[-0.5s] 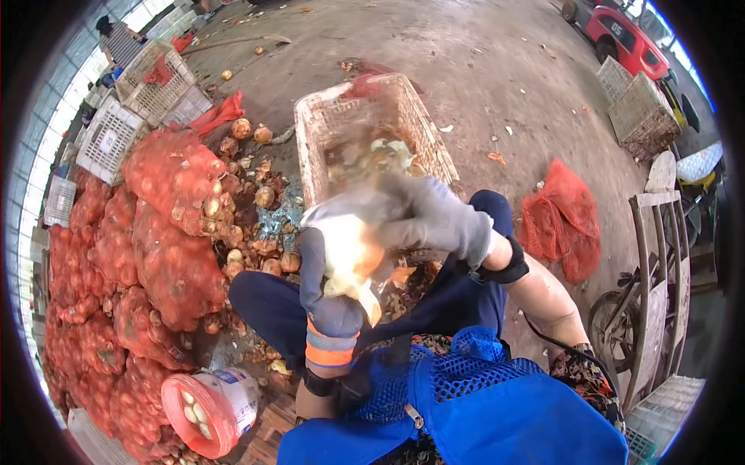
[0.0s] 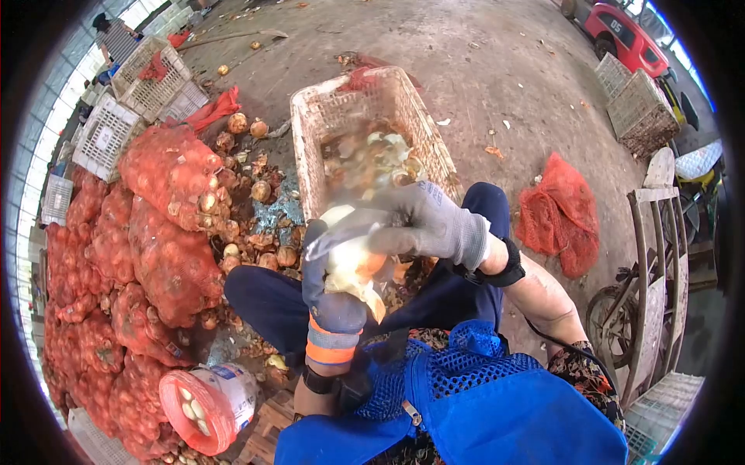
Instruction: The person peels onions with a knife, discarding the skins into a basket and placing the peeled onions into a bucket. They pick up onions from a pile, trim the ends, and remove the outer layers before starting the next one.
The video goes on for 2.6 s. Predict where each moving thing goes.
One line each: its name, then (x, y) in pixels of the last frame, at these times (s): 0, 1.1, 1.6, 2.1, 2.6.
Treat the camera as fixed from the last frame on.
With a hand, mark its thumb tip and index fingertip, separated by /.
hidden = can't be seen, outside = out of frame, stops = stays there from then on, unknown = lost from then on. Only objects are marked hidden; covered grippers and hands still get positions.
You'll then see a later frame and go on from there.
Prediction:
white onion: (347, 246) (347, 245) (327, 242) (316, 244) (320, 254)
knife: (353, 227) (361, 306) (352, 308) (382, 183) hidden
large piece of onion peel: (359, 279) (363, 307) (354, 298) (371, 241) (417, 84)
left hand: (303, 241)/(340, 208) (320, 258)/(333, 227) (321, 247)/(316, 215) (292, 246)/(320, 222) (293, 246)/(318, 222)
right hand: (369, 246)/(368, 213) (383, 304)/(392, 256) (378, 303)/(377, 258) (380, 187)/(371, 200) (401, 91)/(390, 84)

